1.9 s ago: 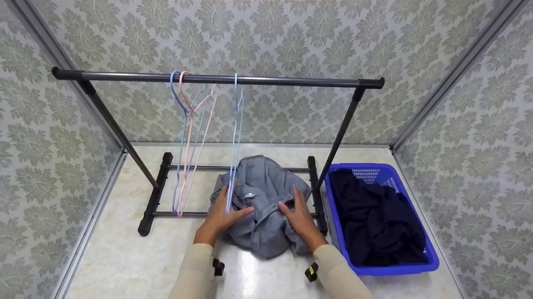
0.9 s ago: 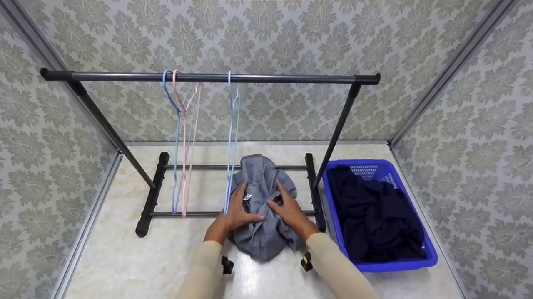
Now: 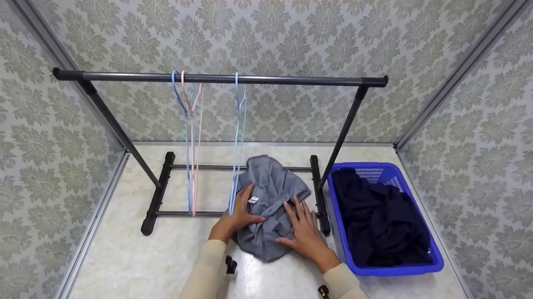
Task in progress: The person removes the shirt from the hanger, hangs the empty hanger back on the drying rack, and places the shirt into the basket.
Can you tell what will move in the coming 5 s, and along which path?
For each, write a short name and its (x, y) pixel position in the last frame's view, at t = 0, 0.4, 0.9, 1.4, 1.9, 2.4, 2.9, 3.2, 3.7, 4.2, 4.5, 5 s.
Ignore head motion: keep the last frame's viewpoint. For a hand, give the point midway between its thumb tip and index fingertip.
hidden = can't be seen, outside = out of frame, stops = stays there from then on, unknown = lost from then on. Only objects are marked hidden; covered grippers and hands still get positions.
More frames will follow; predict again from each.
grey shirt: (270, 207) (269, 207) (268, 205) (267, 205) (269, 204) (271, 202) (278, 201) (283, 203) (296, 205) (317, 209) (335, 209) (369, 210)
left hand: (254, 199) (253, 199) (253, 200) (252, 197) (254, 194) (257, 192) (264, 190) (270, 191) (282, 192) (301, 201) (318, 207) (354, 206)
right hand: (276, 218) (278, 207) (277, 199) (274, 198) (273, 194) (276, 192) (281, 191) (286, 192) (298, 193) (323, 201) (342, 204) (375, 197)

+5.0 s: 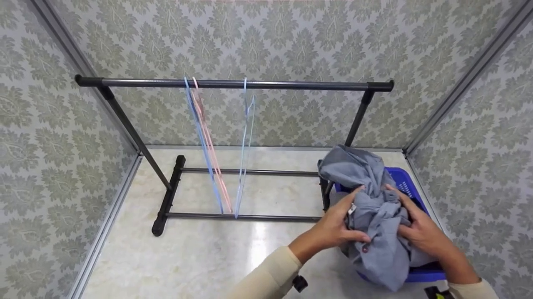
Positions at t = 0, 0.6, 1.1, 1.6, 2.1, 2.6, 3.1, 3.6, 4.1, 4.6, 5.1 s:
grey shirt: (376, 214) (377, 216) (373, 219) (370, 216) (371, 217) (376, 220) (372, 217) (382, 217) (381, 216) (387, 215) (389, 219)
left hand: (361, 210) (366, 207) (365, 210) (327, 206) (287, 200) (277, 205) (277, 204) (275, 204) (262, 202) (257, 203) (258, 203)
right hand: (382, 202) (387, 205) (375, 210) (373, 214) (376, 217) (381, 226) (381, 211) (327, 222) (340, 214) (359, 209) (350, 225)

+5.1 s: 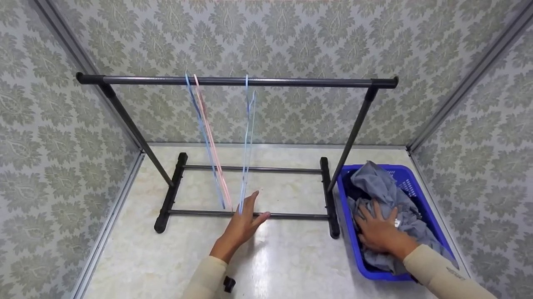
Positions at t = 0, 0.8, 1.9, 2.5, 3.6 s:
left hand: (260, 200) (257, 198) (253, 199) (248, 198) unknown
right hand: (352, 223) (362, 241) (375, 239) (383, 225) unknown

